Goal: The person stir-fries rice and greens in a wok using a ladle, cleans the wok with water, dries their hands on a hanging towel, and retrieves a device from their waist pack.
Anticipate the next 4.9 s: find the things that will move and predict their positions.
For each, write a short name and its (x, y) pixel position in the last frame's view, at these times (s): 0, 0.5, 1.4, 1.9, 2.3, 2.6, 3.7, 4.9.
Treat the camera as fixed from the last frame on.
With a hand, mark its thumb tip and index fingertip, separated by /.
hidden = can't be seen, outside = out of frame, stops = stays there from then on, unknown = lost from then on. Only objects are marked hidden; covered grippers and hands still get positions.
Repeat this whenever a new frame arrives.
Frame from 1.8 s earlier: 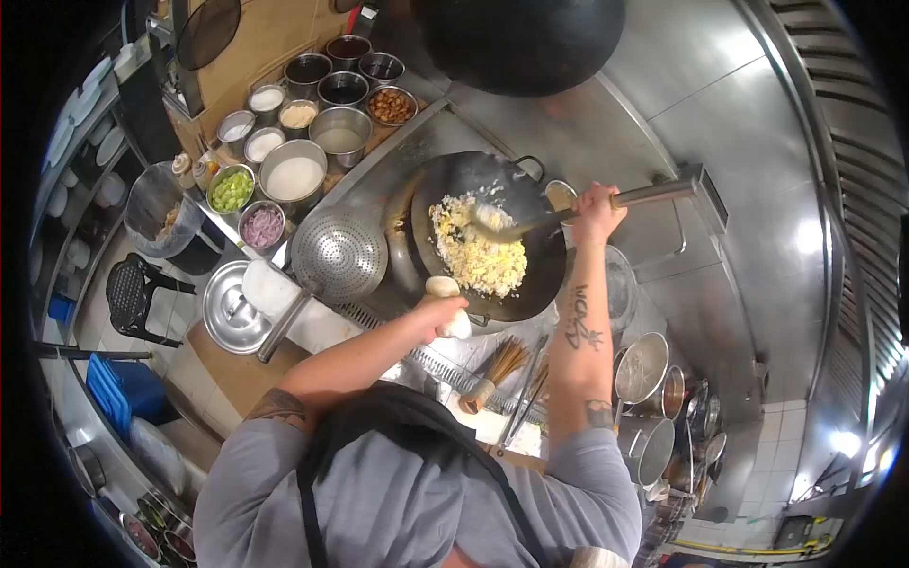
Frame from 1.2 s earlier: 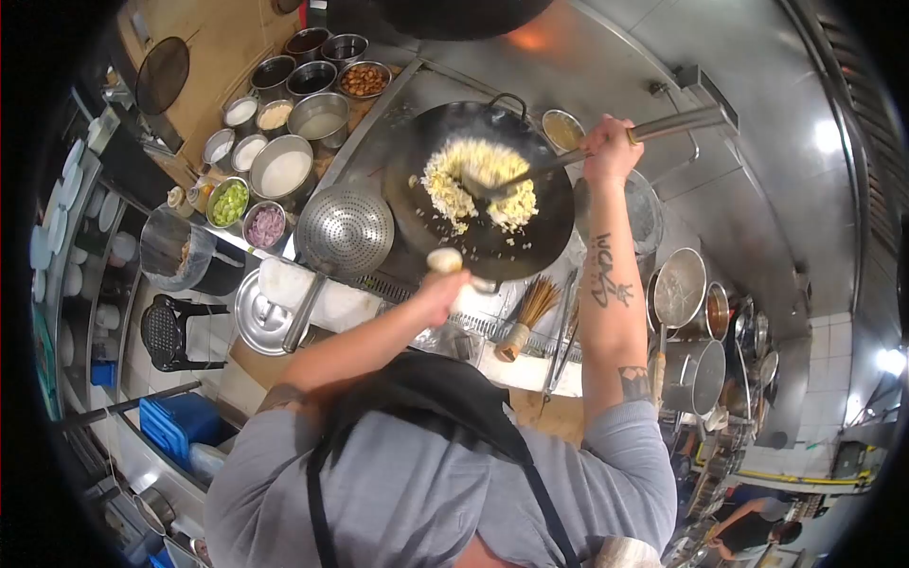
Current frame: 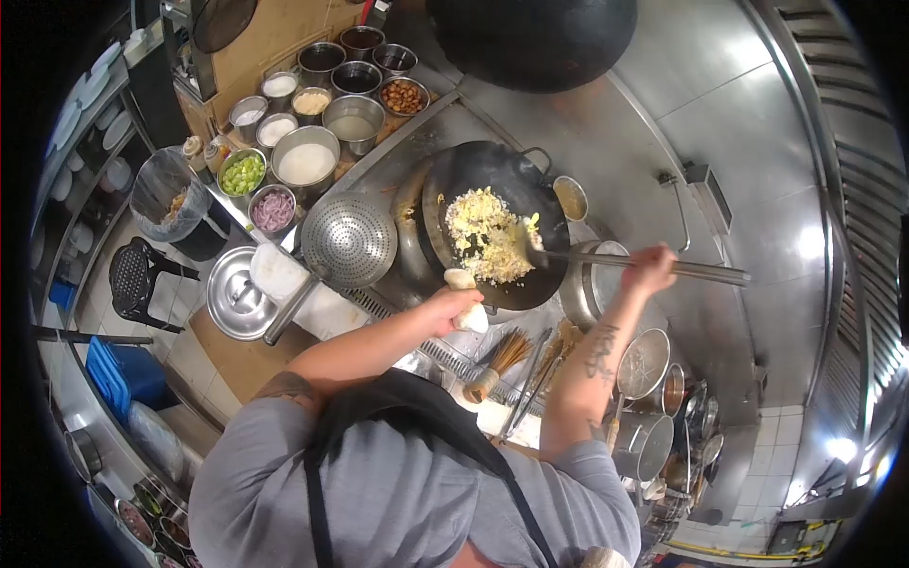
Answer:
black wok: (494, 226) (490, 237) (493, 226) (493, 227) (492, 242) (481, 260) (494, 228) (469, 270)
long steel ladle: (611, 260) (569, 243) (604, 229) (576, 249) (575, 248) (610, 253) (576, 245) (591, 248)
folded white cloth: (469, 304) (466, 313) (468, 296) (467, 299) (473, 311) (456, 341) (388, 330) (442, 364)
left hand: (481, 292)/(481, 296) (471, 310)/(473, 311) (478, 287)/(478, 292) (478, 284)/(478, 291) (480, 307)/(476, 309) (463, 338)/(461, 334) (386, 321)/(399, 319) (451, 350)/(451, 341)
right hand: (662, 244)/(658, 254) (632, 222)/(630, 232) (654, 214)/(649, 232) (634, 222)/(631, 233) (629, 215)/(629, 223) (670, 219)/(670, 232) (631, 220)/(631, 232) (652, 232)/(649, 246)

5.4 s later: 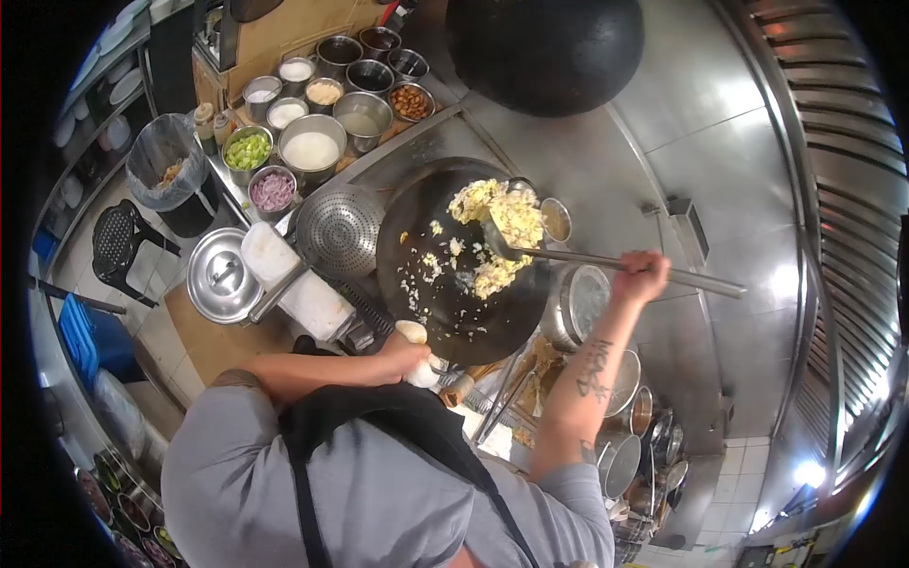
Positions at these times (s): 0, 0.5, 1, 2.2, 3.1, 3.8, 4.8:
black wok: (464, 261) (485, 230) (481, 248) (512, 241) stops
long steel ladle: (594, 260) (584, 263) (594, 274) (575, 245) (532, 328) (512, 322) (545, 307)
folded white cloth: (419, 358) (431, 304) (452, 329) (444, 307) (410, 313) (420, 321) (455, 305)
left hand: (431, 344)/(430, 330) (444, 289)/(446, 295) (460, 315)/(456, 313) (454, 296)/(450, 297) (410, 299)/(419, 304) (427, 312)/(431, 313) (467, 297)/(467, 299)
right hand: (657, 254)/(650, 263) (644, 246)/(641, 257) (654, 234)/(654, 244) (597, 216)/(594, 227) (549, 370)/(542, 347) (501, 360)/(511, 342) (533, 314)/(536, 306)

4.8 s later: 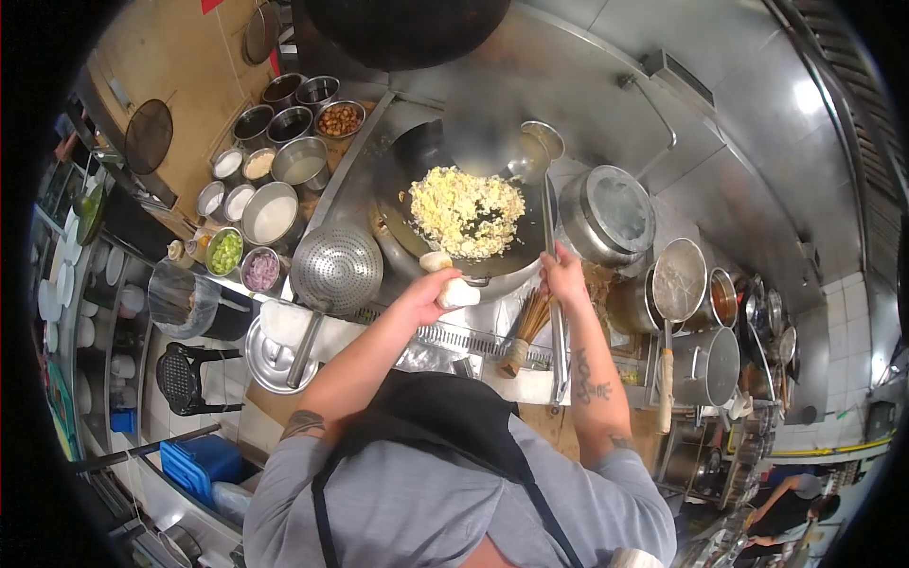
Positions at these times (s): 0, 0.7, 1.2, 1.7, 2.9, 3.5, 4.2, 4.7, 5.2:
black wok: (462, 196) (465, 236) (470, 248) (460, 238) (446, 201) (449, 204) (455, 250) stops
long steel ladle: (550, 241) (563, 309) (557, 294) (547, 286) (490, 266) (521, 225) (570, 325) (548, 282) (527, 279)
folded white cloth: (453, 285) (454, 345) (445, 363) (441, 356) (354, 354) (449, 304) (461, 351) (447, 357) (436, 352)
left hand: (459, 273)/(463, 273) (458, 318)/(463, 310) (449, 339)/(450, 334) (448, 337)/(454, 331) (345, 346)/(361, 339) (443, 282)/(455, 288) (464, 325)/(470, 320) (453, 335)/(459, 325) (447, 338)/(452, 326)
right hand: (538, 256)/(541, 244) (610, 365)/(604, 337) (579, 333)/(575, 306) (565, 338)/(569, 309) (495, 308)/(500, 275) (520, 248)/(521, 229) (628, 372)/(618, 340) (585, 342)/(585, 310) (527, 337)/(541, 315)

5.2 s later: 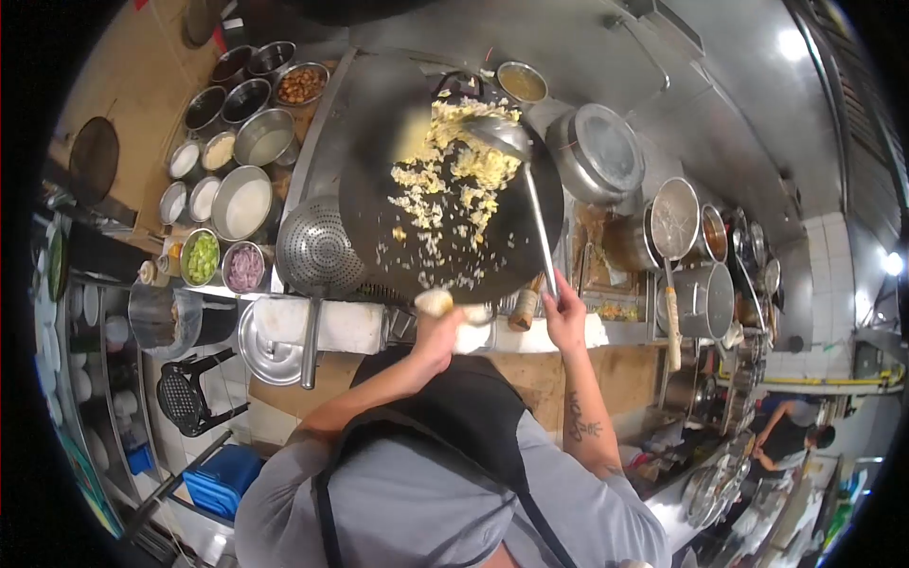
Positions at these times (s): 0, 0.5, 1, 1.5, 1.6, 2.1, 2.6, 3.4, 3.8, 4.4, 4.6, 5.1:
black wok: (452, 202) (457, 153) stops
long steel ladle: (541, 234) (589, 297) (569, 286) (562, 299) stops
folded white cloth: (457, 324) (426, 302) (415, 336) (488, 369) (510, 386) (534, 415) (544, 423) (451, 337) (432, 329) stops
shallow steel bowl for greens: hidden hidden hidden outside outside outside outside (623, 315) (515, 137) (549, 165) (530, 191) (656, 316)
small seasoning shaker: (149, 271) (149, 271) (149, 271) (149, 271) (149, 271) (149, 271) (149, 271) (149, 271) (149, 271) (146, 278) (146, 268) (97, 264)
left hand: (468, 307)/(470, 293) (423, 283)/(430, 281) (418, 334)/(422, 325) (508, 371)/(505, 369) (532, 389)/(528, 387) (557, 422)/(551, 418) (568, 431)/(564, 427) (452, 350)/(452, 326) (417, 339)/(401, 295) (158, 283)/(140, 283) (161, 269)/(152, 259) (113, 266)/(90, 258)
right hand: (547, 293)/(558, 269) (567, 328)/(585, 314) (567, 313)/(568, 308) (588, 468)/(590, 465) (600, 512)/(602, 512) outside outside (636, 350)/(638, 343) (562, 166)/(546, 160) (580, 232)/(580, 226) (566, 251)/(563, 237) (645, 359)/(651, 353)

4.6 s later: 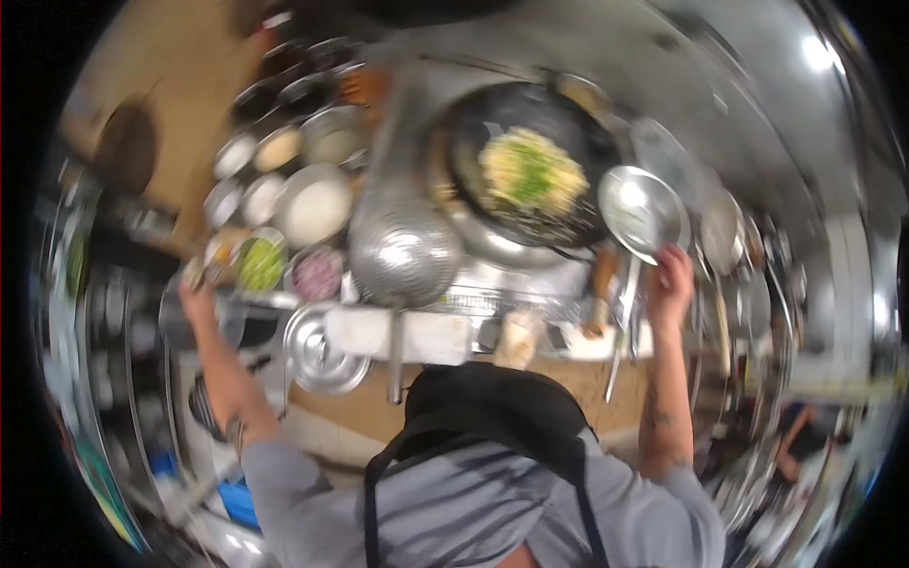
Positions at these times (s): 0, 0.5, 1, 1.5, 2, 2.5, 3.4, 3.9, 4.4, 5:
long steel ladle: (626, 312) (626, 312) (626, 312) (626, 312) (626, 312) (626, 312) (626, 312) (626, 312) (628, 307) (661, 238)
folded white cloth: (520, 338) (520, 338) (520, 338) (520, 338) (520, 338) (520, 338) (520, 337) (538, 345) (547, 362) (560, 275)
shallow steel bowl for greens: (643, 214) (727, 324) (735, 399) (708, 389) (684, 316) (670, 485) outside hidden hidden hidden
small seasoning shaker: (195, 274) (141, 271) (512, 166) (506, 140) (143, 289) (189, 274) hidden hidden (198, 272) (198, 272)
left hand: (211, 275)/(199, 264) (164, 273)/(132, 263) (503, 188)/(528, 152) (518, 167)/(513, 115) (171, 280)/(143, 270) (199, 266)/(185, 268) (512, 335)/(505, 319) (532, 345)/(529, 324) (529, 360)/(551, 339) (553, 258)/(559, 258)
right hand: (662, 267)/(662, 255) (712, 362)/(718, 356) (710, 431)/(718, 426) (688, 426)/(695, 420) (692, 360)/(696, 352) (768, 417)/(769, 421) outside (671, 486)/(678, 483) (619, 349)/(622, 343) (652, 304)/(651, 289)

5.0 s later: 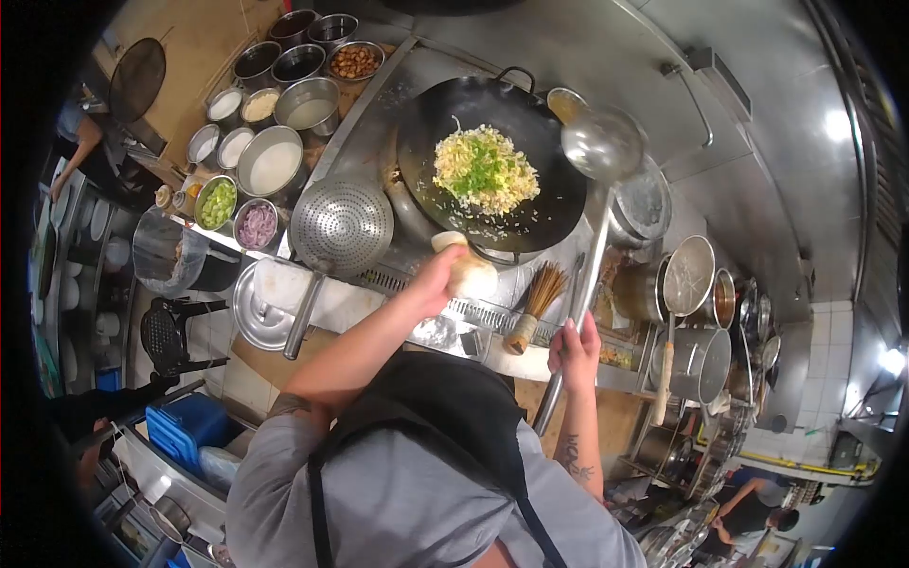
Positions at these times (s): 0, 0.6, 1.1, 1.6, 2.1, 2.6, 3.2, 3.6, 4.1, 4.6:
black wok: (491, 166) (492, 162) (495, 219) (496, 206) (500, 165) (496, 167) (503, 202) (504, 192) (492, 194) (489, 186)
long steel ladle: (594, 256) (555, 242) (588, 324) (560, 273) (532, 245) (563, 204) (576, 284) (547, 242) (550, 240) (560, 254)
folded white cloth: (467, 270) (482, 260) (493, 334) (473, 316) (414, 323) (461, 281) (476, 300) (471, 293) (471, 308) (474, 275)
left hand: (463, 251)/(473, 254) (493, 247)/(495, 250) (496, 312)/(500, 302) (479, 305)/(483, 297) (405, 309)/(426, 299) (462, 262)/(470, 262) (490, 281)/(496, 277) (483, 294)/(488, 288) (483, 300)/(487, 290) (484, 279)/(489, 275)
right hand: (565, 324)/(569, 309) (540, 282)/(548, 261) (636, 378)/(632, 352) (553, 338)/(555, 325) (531, 294)/(535, 269) (552, 247)/(558, 221) (620, 360)/(621, 323) (568, 310)/(571, 278) (568, 309)/(576, 280) (586, 321)/(589, 292)

